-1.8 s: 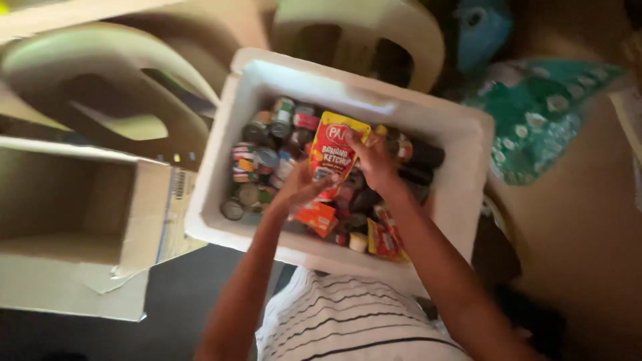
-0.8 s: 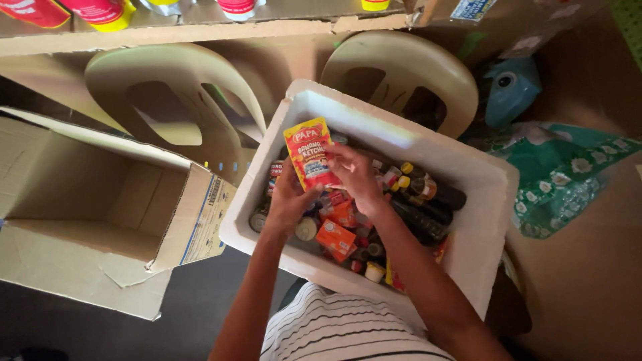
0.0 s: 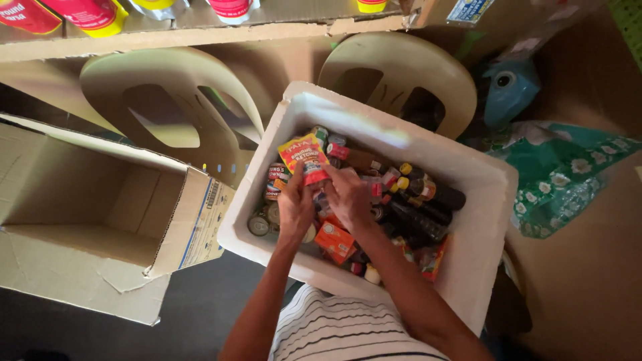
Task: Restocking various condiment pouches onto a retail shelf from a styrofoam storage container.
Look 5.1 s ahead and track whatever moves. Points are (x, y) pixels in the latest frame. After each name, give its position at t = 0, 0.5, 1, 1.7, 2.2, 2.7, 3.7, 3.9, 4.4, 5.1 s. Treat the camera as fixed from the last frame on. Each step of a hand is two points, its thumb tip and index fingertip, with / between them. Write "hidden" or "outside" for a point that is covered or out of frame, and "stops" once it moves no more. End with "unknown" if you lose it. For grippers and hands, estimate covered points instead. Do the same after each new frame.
red and yellow Papa banana ketchup pouch: (305, 160) (310, 171) (316, 159) (328, 165) (326, 180) (330, 185) (320, 157) (317, 154) (314, 129) outside
left hand: (310, 184)/(303, 161) (315, 190)/(307, 167) (316, 187)/(293, 155) (312, 174)/(318, 169) (305, 158)/(315, 162) (305, 154)/(319, 158) (318, 180)/(311, 157) (315, 180)/(308, 156) (299, 148)/(290, 125) outside
right hand: (329, 181)/(325, 165) (325, 191)/(321, 174) (351, 171)/(333, 168) (345, 154)/(336, 157) (342, 156)/(332, 153) (345, 151)/(335, 156) (333, 174)/(329, 158) (337, 174)/(329, 159) (337, 147)/(339, 128) outside

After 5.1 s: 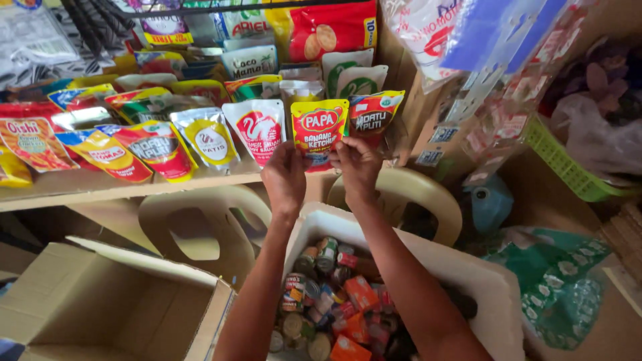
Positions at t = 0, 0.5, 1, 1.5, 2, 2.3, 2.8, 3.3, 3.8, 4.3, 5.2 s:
red and yellow Papa banana ketchup pouch: (319, 134) (310, 124) (309, 118) (308, 118) (309, 117) (308, 120) (310, 104) hidden hidden hidden hidden
red and yellow Papa banana ketchup pouch: outside outside outside outside outside outside outside outside outside (385, 298) (349, 285)
left hand: (297, 151)/(300, 146) (303, 158)/(294, 130) (312, 155)/(289, 126) (311, 165)/(307, 146) (312, 157)/(308, 147) (312, 161)/(310, 151) (339, 194)/(335, 170) (400, 301)/(402, 281) (400, 359)/(402, 345) (382, 294)/(382, 288) (348, 283)/(345, 276)
right hand: (339, 144)/(340, 141) (327, 140)/(328, 127) (323, 148)/(330, 126) (316, 156)/(314, 138) (314, 157)/(311, 139) (316, 160)/(312, 145) (341, 190)/(340, 171) (399, 292)/(396, 285) outside/(409, 351) (395, 285)/(392, 283) (368, 279)/(365, 267)

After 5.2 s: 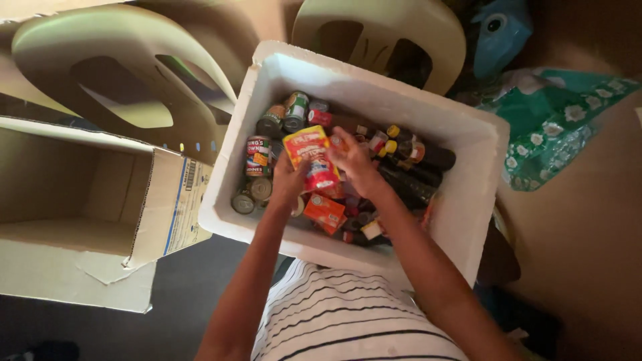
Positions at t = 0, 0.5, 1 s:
red and yellow Papa banana ketchup pouch: (312, 158) (319, 151) (315, 145)
left hand: (310, 157)/(308, 148) (319, 161)/(314, 146) (314, 158)/(300, 134)
right hand: (333, 152)/(332, 137) (322, 162)/(323, 147) (316, 157)/(315, 139)

